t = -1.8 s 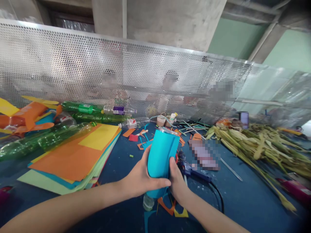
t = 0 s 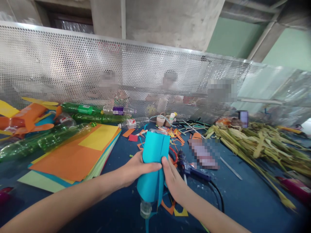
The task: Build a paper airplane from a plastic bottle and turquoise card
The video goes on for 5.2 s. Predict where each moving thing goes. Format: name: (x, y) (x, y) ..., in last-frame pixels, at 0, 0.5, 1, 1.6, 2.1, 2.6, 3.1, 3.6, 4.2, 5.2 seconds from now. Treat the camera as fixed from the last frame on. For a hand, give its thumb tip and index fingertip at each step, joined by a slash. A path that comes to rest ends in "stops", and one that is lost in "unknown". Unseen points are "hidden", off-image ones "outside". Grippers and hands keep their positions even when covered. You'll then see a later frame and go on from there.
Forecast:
plastic bottle wrapped in turquoise card: (153, 167) (150, 153) (147, 156) (144, 149) (145, 164) (143, 154) (136, 144) (137, 146) (139, 148) (140, 150)
dark blue hot glue gun: (190, 170) (190, 170) (190, 170) (190, 170) (190, 170) (190, 170) (190, 170) (188, 148) (152, 166) (146, 166)
left hand: (162, 165)/(163, 156) (152, 148)/(154, 144) (153, 151)/(151, 144) (150, 152)/(151, 144) (132, 174)/(142, 149) (133, 166)/(137, 148) (129, 151)/(129, 140) (130, 154)/(130, 141) (132, 159)/(134, 144) (131, 162)/(134, 146)
right hand: (162, 157)/(156, 146) (150, 169)/(157, 143) (148, 171)/(158, 146) (151, 166)/(157, 140) (155, 180)/(147, 153) (157, 159)/(148, 150) (192, 164)/(190, 163) (188, 158)/(186, 152) (146, 171)/(146, 172) (139, 169)/(143, 176)

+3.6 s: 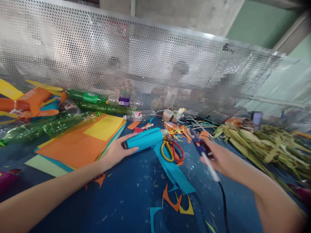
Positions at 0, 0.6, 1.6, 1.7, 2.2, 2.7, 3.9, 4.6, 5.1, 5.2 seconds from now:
plastic bottle wrapped in turquoise card: (144, 140) (147, 143) (148, 144) (148, 144) (148, 144) (148, 145) (147, 144) (147, 144) (149, 146) (151, 148)
dark blue hot glue gun: (203, 148) (164, 164) (157, 164) (159, 162) (162, 160) (163, 160) (174, 151) (182, 148) (191, 170) (193, 173)
left hand: (138, 148)/(137, 134) (139, 153)/(141, 138) (138, 157)/(142, 140) (139, 156)/(142, 140) (139, 156)/(142, 140) (139, 157)/(142, 141) (139, 155)/(142, 139) (138, 154)/(141, 138) (138, 155)/(141, 140) (139, 158)/(142, 142)
right hand: (200, 157)/(197, 151) (156, 168)/(154, 168) (148, 165)/(150, 172) (150, 163)/(153, 174) (152, 161)/(158, 178) (153, 161)/(155, 173) (165, 153)/(167, 162) (173, 149)/(175, 154) (202, 180)/(198, 170) (198, 173)/(196, 167)

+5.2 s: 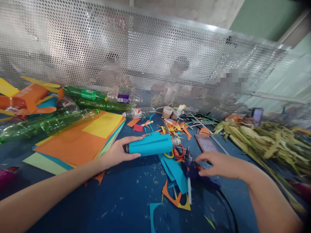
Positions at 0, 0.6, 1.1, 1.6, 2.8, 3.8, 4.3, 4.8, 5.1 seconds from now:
plastic bottle wrapped in turquoise card: (151, 145) (154, 153) (154, 151) (155, 147) (154, 146) (160, 144) (157, 151) stops
left hand: (139, 155)/(142, 138) (139, 163)/(145, 144) (138, 161)/(144, 144) (139, 161)/(145, 144) (142, 161)/(141, 154) (145, 169)/(146, 169) (151, 175)/(148, 144) (151, 176)/(147, 146) (149, 171)/(149, 145)
right hand: (199, 170)/(196, 164) (170, 163)/(165, 138) (170, 161)/(163, 144) (173, 155)/(165, 144) (170, 156)/(157, 152) (176, 139)/(173, 136) (170, 148)/(171, 133) (174, 144)/(171, 136) (177, 139)/(171, 139)

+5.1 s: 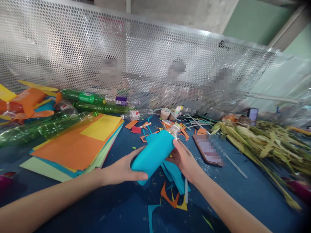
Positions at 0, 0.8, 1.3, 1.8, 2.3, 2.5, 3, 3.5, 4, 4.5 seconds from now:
plastic bottle wrapped in turquoise card: (153, 153) (158, 150) (153, 146) (139, 133) (134, 134) stops
dark blue hot glue gun: hidden hidden hidden (192, 171) (189, 157) (187, 156) (189, 157) (192, 159) stops
long turquoise card strip: (173, 173) (173, 173) (173, 173) (173, 173) (173, 173) (173, 173) (173, 173) (164, 157) (148, 166) (146, 184)
left hand: (146, 172)/(147, 147) (141, 158)/(144, 144) (138, 151)/(139, 138) (126, 131)/(127, 130) (122, 124)/(123, 127) (120, 124)/(121, 124) (124, 133)/(124, 123) (130, 143)/(134, 135) (137, 157)/(145, 153) (146, 179)/(151, 170)
right hand: (174, 140)/(168, 140) (177, 140)/(172, 136) (173, 139)/(169, 136) (198, 182)/(197, 171) (198, 160)/(192, 154) (189, 154)/(186, 149) (174, 148)/(171, 148) (169, 173)/(169, 173) (160, 188)/(158, 187) (158, 163)/(157, 171)

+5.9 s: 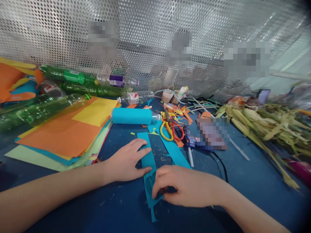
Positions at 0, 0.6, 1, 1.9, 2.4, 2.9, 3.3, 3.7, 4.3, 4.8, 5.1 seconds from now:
long turquoise card strip: (149, 167) (149, 167) (149, 167) (149, 167) (149, 167) (149, 167) (149, 167) (149, 167) (149, 167) (149, 167) (151, 182)
cream-white pen: hidden hidden (173, 103) (172, 88) (153, 141) (159, 147) (160, 142) (159, 144) (159, 144) (164, 138) (159, 141)
left hand: (149, 170)/(153, 151) (150, 181)/(153, 152) (150, 181)/(156, 152) (151, 173)/(157, 150) (145, 146)/(148, 147) (147, 153)/(148, 157) (146, 153)/(146, 143) (145, 147)/(145, 143) (145, 152)/(148, 151) (150, 168)/(153, 156) (151, 176)/(154, 159)
right hand: (167, 196)/(155, 202) (166, 194)/(169, 199) (176, 106)/(174, 107) (184, 85)/(181, 89) (164, 133)/(168, 137) (151, 145)/(156, 148) (157, 138)/(162, 143) (155, 140)/(161, 144) (155, 139)/(160, 145) (161, 133)/(162, 139) (156, 136)/(161, 141)

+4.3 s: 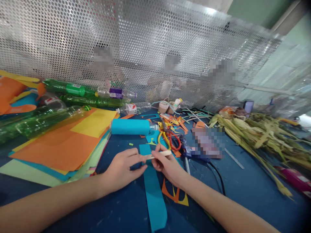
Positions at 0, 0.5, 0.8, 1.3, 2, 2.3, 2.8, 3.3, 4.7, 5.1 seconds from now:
cream-white pen: (157, 155) (162, 149) (157, 151) (156, 154) (155, 153) (156, 152) (161, 152) (164, 152) (156, 155) (156, 156)
left hand: (144, 163)/(147, 162) (149, 179)/(151, 167) (150, 188)/(153, 171) (153, 188)/(153, 168) (152, 186)/(153, 167) (152, 187)/(153, 168) (152, 186)/(154, 167) (152, 187)/(154, 167) (153, 189)/(150, 172) (152, 188)/(151, 171)
right hand: (153, 150)/(158, 156) (159, 143)/(160, 149) (154, 147)/(159, 152) (153, 149)/(158, 154) (151, 149)/(157, 154) (153, 149)/(158, 154) (158, 148)/(164, 153) (162, 148)/(167, 152) (149, 152)/(154, 155) (149, 152)/(154, 156)

